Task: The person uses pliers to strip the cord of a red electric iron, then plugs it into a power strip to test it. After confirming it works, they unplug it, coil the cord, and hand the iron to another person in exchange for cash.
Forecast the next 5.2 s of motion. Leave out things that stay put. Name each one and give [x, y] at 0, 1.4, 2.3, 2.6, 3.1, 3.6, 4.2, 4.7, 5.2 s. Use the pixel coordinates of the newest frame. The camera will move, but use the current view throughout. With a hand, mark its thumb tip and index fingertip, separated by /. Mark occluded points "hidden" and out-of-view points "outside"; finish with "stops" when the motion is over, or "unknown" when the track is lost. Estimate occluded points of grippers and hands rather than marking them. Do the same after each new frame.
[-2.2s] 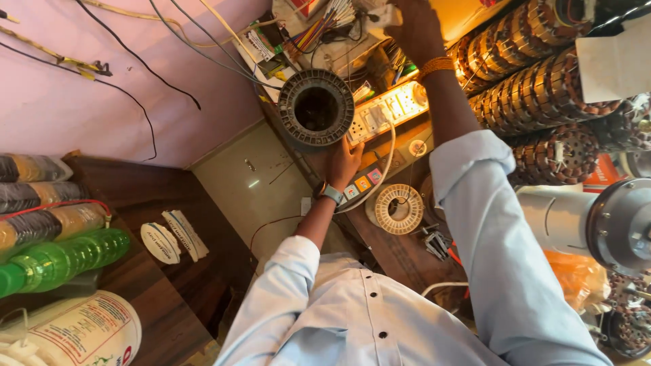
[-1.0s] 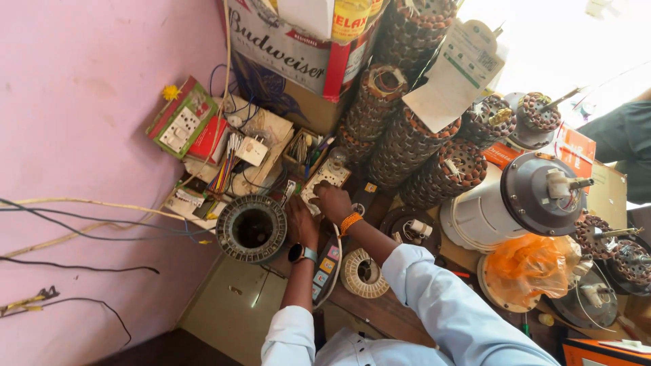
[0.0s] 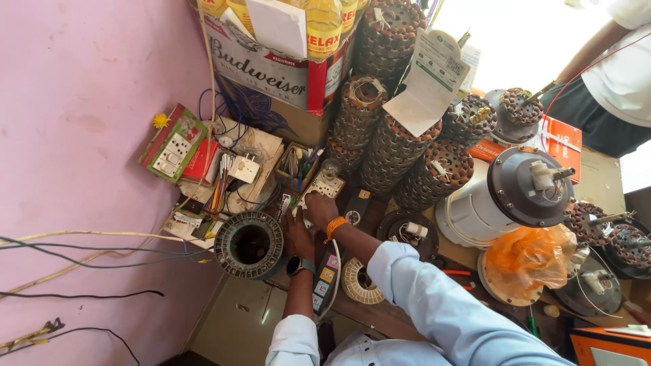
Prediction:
white power cord: [338, 274] [338, 279] [345, 256] [340, 282] [340, 294] [344, 295] [334, 293] [334, 322] [334, 322]
left hand: [314, 226]/[299, 207] [315, 225]/[301, 208] [330, 252]/[318, 239] [321, 285]/[320, 284] [320, 264]/[327, 273] [316, 266]/[327, 278] [313, 329]/[314, 326] outside outside
right hand: [303, 210]/[309, 202] [305, 212]/[310, 202] [326, 193]/[328, 183] [316, 230]/[323, 224] [293, 235]/[297, 227] [298, 236]/[306, 232] [343, 320]/[341, 317] outside outside

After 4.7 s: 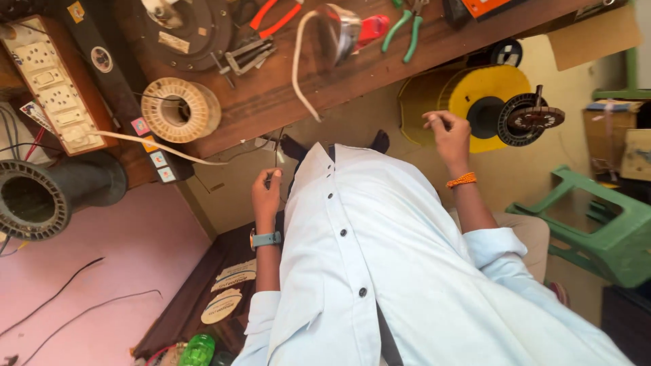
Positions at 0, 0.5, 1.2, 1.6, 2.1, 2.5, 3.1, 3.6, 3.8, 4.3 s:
red electric iron: [351, 33] [351, 33] [351, 33] [351, 33] [351, 33] [361, 21] [363, 17] [363, 14] [360, 13] [357, 10]
left hand: [279, 171]/[282, 171] [295, 197]/[293, 200] [324, 214]/[318, 215] [335, 203]/[328, 203] [341, 202]/[334, 202] [334, 200]/[328, 200] [326, 197]/[320, 196] [325, 201]/[320, 200] [327, 204]/[322, 203] [328, 211]/[324, 210]
right hand: [429, 116]/[423, 116] [441, 125]/[434, 126] [462, 138]/[455, 138] [449, 111]/[441, 109] [414, 32]/[411, 15] [389, 25]/outside [391, 4]/outside [379, 26]/outside [375, 24]/outside [374, 11]/outside

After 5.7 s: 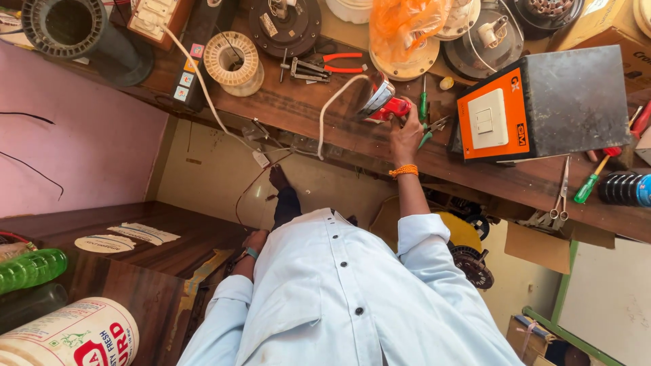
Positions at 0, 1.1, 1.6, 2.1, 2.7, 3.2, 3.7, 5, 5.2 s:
left hand: [271, 227]/[270, 229] [270, 230]/[273, 227] [267, 232]/[271, 229] [268, 230]/[270, 226] [267, 218]/[271, 216] [270, 216]/[271, 212] [269, 215]/[271, 211] [340, 141]/[357, 102] [336, 141]/[351, 104]

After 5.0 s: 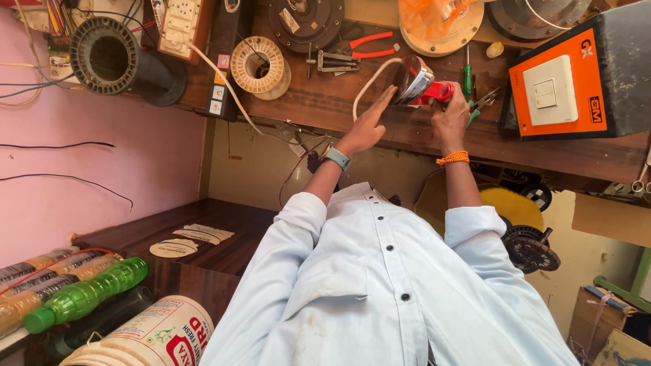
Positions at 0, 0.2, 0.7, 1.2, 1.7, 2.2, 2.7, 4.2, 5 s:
red electric iron: [419, 85] [420, 85] [422, 83] [422, 84] [417, 87] [423, 93] [420, 92] [413, 92] [411, 96]
left hand: [378, 129]/[394, 85] [374, 129]/[387, 87] [384, 114]/[397, 66] [396, 78]/[394, 64] [415, 33]/[438, 30] [430, 43]/[443, 67] [419, 25]/[424, 66] [443, 24]/[457, 48] [430, 38]/[442, 62]
right hand: [429, 101]/[443, 87] [430, 99]/[443, 87] [432, 97]/[444, 84] [430, 95]/[444, 82] [424, 99]/[441, 91] [424, 101]/[438, 89] [426, 102]/[439, 90] [418, 96]/[426, 95] [415, 98]/[423, 98]

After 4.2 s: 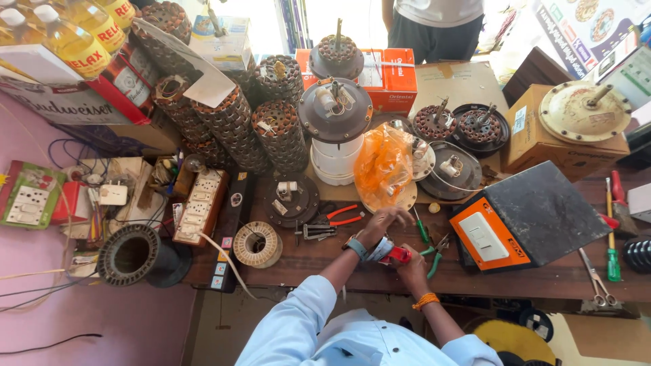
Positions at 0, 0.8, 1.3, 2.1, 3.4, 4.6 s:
left hand: [394, 207]/[410, 219] [388, 216]/[402, 230] [388, 214]/[400, 226] [388, 216]/[399, 223] [375, 221]/[392, 236] [386, 220]/[398, 224]

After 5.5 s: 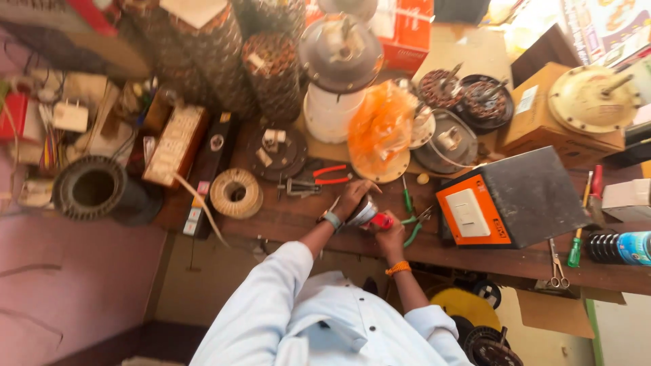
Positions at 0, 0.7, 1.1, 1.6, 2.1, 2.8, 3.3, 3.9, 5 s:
left hand: [372, 180]/[379, 190] [360, 167]/[373, 186] [383, 176]/[390, 186] [368, 167]/[371, 195] [360, 167]/[368, 192] [358, 189]/[373, 184] [357, 190]/[385, 194] [361, 186]/[369, 185] [355, 188]/[356, 186]

